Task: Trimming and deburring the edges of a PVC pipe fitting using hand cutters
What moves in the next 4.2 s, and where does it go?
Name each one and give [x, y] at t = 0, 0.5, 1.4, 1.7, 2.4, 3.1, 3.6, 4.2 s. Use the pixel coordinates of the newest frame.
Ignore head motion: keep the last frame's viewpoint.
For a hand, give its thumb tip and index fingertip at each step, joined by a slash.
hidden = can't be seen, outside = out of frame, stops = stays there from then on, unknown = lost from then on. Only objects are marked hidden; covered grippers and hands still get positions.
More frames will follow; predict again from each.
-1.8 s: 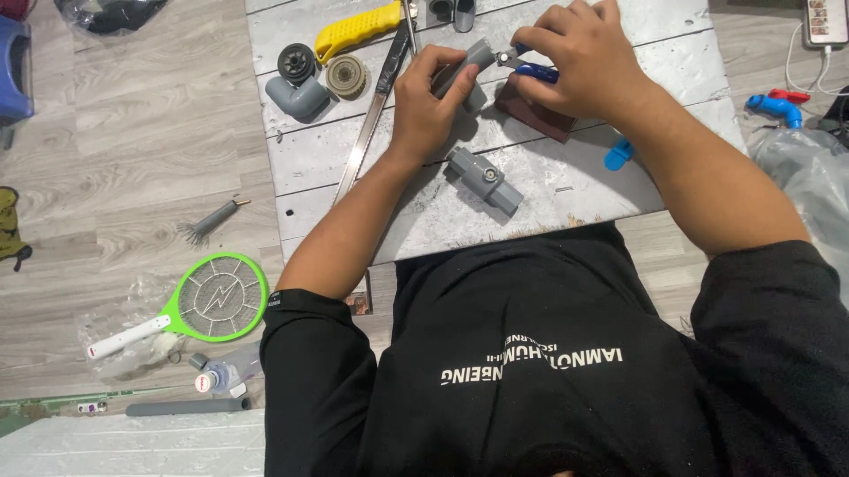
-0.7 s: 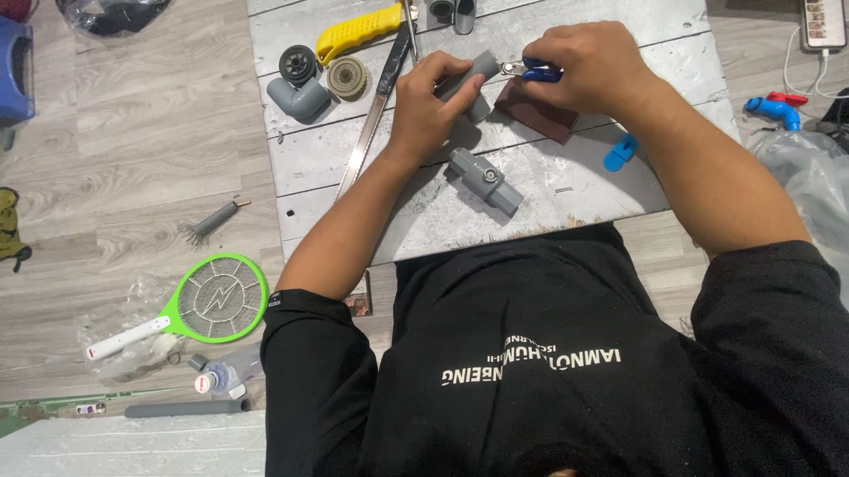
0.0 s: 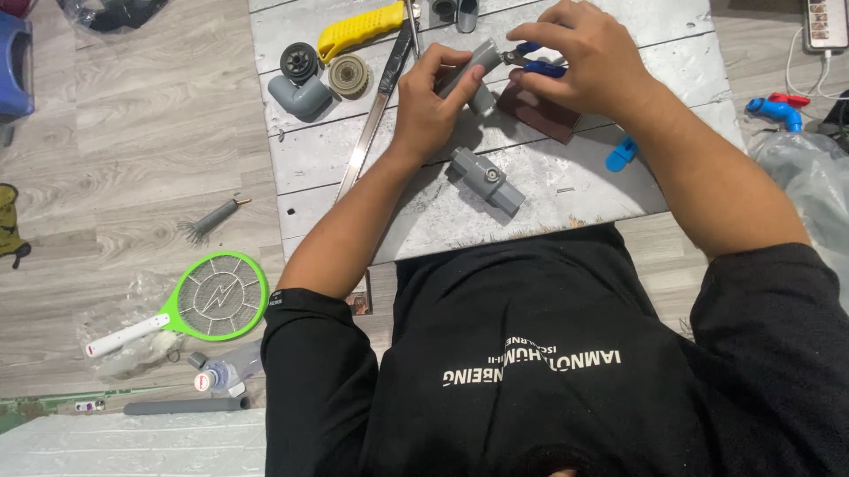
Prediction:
right hand: [513, 78]/[516, 37] [519, 80]/[526, 35] [527, 67]/[551, 58] [528, 65]/[551, 55] [527, 68]/[528, 35] [523, 79]/[522, 39] [523, 80]/[538, 45] [520, 83]/[530, 43]

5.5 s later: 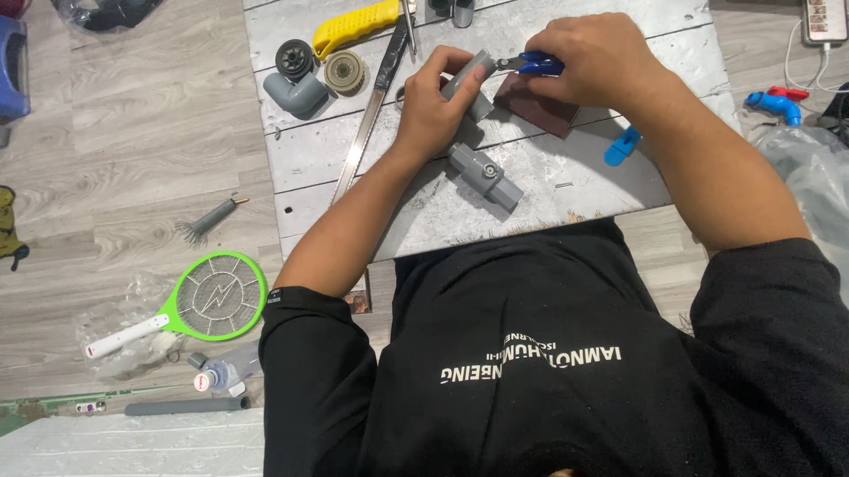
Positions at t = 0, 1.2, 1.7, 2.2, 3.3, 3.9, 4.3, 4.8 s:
gray PVC tee fitting: [468, 81] [455, 64] [460, 66] [458, 67] [459, 60] [462, 58] [476, 64] [471, 62]
blue-handled flush cutters: [528, 64] [519, 47] [520, 60] [513, 70] [515, 57] [518, 55] [521, 53] [526, 66]
left hand: [481, 75]/[474, 66] [468, 63]/[462, 49] [480, 68]/[465, 54] [477, 71]/[464, 54] [476, 63]/[461, 44] [475, 64]/[468, 32] [474, 64]/[480, 43] [482, 68]/[479, 38]
right hand: [529, 78]/[537, 50] [523, 71]/[523, 34] [539, 101]/[521, 43] [512, 108]/[515, 53] [511, 90]/[510, 51] [513, 92]/[506, 47] [516, 95]/[506, 58] [526, 107]/[504, 58]

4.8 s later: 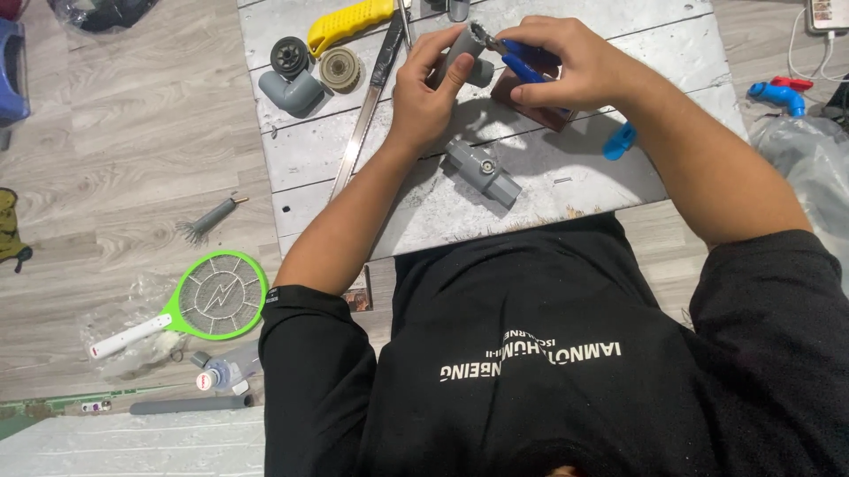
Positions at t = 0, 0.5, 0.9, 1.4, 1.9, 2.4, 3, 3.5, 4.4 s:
right hand: [519, 100]/[495, 50] [521, 101]/[500, 32] [517, 96]/[509, 57] [519, 85]/[515, 55] [513, 71]/[512, 43] [509, 85]/[499, 19] [501, 95]/[526, 45] [507, 97]/[528, 68] [502, 91]/[538, 67]

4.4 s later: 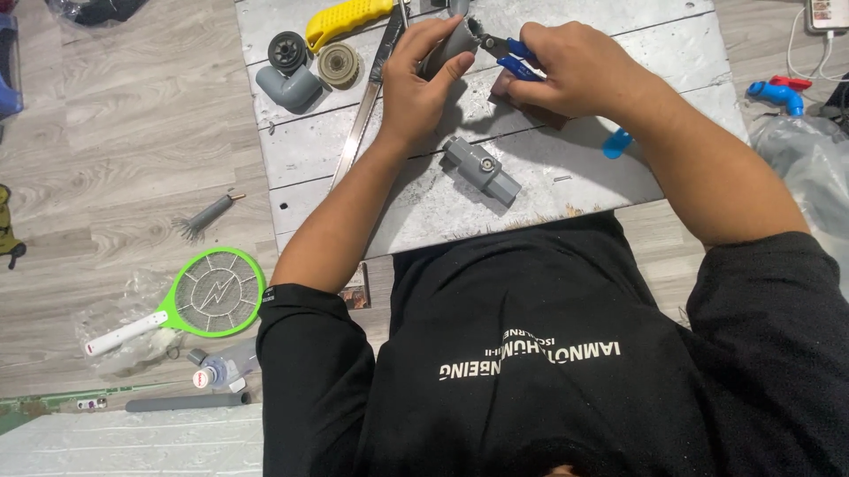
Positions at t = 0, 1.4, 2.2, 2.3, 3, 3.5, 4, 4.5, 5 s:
gray PVC tee fitting: [451, 48] [462, 61] [460, 64] [460, 64] [459, 61] [457, 62] [444, 52] [458, 55] [460, 57]
left hand: [474, 60]/[463, 21] [448, 48]/[465, 25] [445, 46]/[468, 29] [447, 46]/[468, 28] [445, 44]/[460, 24] [444, 40]/[464, 33] [418, 31]/[454, 41] [450, 50]/[460, 19] [454, 48]/[465, 23]
right hand: [500, 87]/[537, 63] [503, 83]/[506, 15] [504, 100]/[503, 36] [503, 99]/[503, 42] [503, 76]/[506, 30] [517, 66]/[520, 28] [509, 79]/[512, 17] [498, 79]/[508, 26] [500, 77]/[512, 26]

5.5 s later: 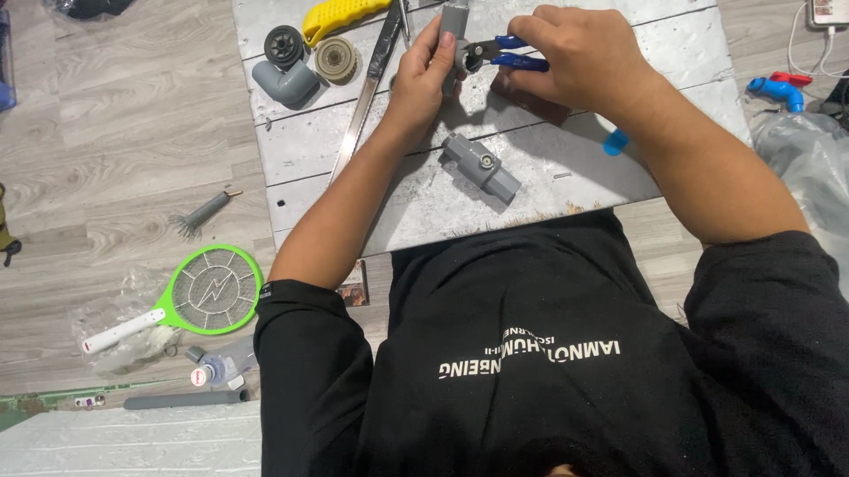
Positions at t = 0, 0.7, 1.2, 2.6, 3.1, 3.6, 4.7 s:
blue-handled flush cutters: [508, 53] [521, 36] [506, 48] [507, 63] [508, 63] [509, 65] [500, 65]
right hand: [508, 67]/[520, 29] [513, 63]/[519, 22] [500, 80]/[520, 26] [496, 83]/[534, 71] [498, 79]/[538, 62] [497, 84]/[538, 64] [498, 76]/[523, 33]

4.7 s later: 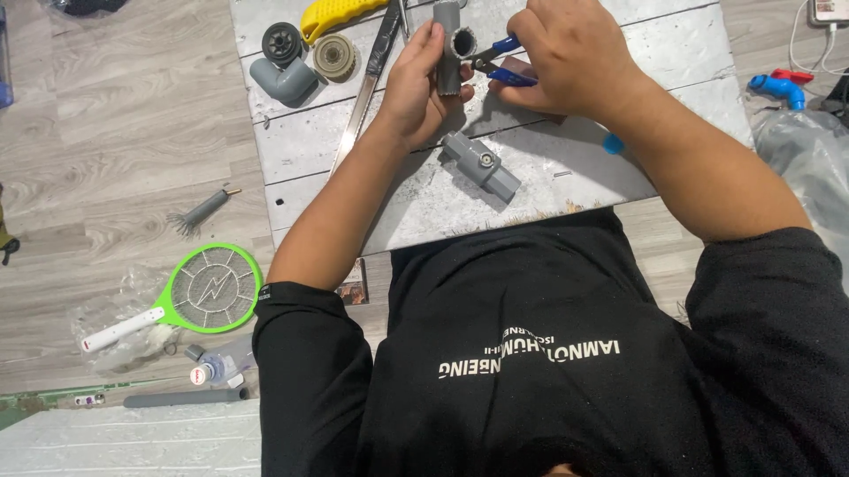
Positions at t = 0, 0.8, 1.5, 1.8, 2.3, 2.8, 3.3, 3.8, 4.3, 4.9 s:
blue-handled flush cutters: [499, 62] [496, 60] [495, 47] [497, 50] [512, 25] [513, 32] [511, 31] [511, 34] [510, 40] [512, 41]
left hand: [436, 31]/[454, 19] [436, 34]/[441, 14] [432, 37]/[421, 9] [433, 34]/[433, 12] [443, 37]/outside [475, 57]/[463, 6] [471, 51]/[454, 7] [460, 49]/[448, 12] stops
right hand: [497, 73]/[522, 29] [483, 79]/[523, 34] [485, 75]/[518, 55] [486, 73]/[521, 61] [500, 48]/[531, 41] [505, 58]/[512, 7] [506, 58]/[506, 9] [502, 65]/[517, 10] [501, 67]/[519, 17] [500, 68]/[518, 25]

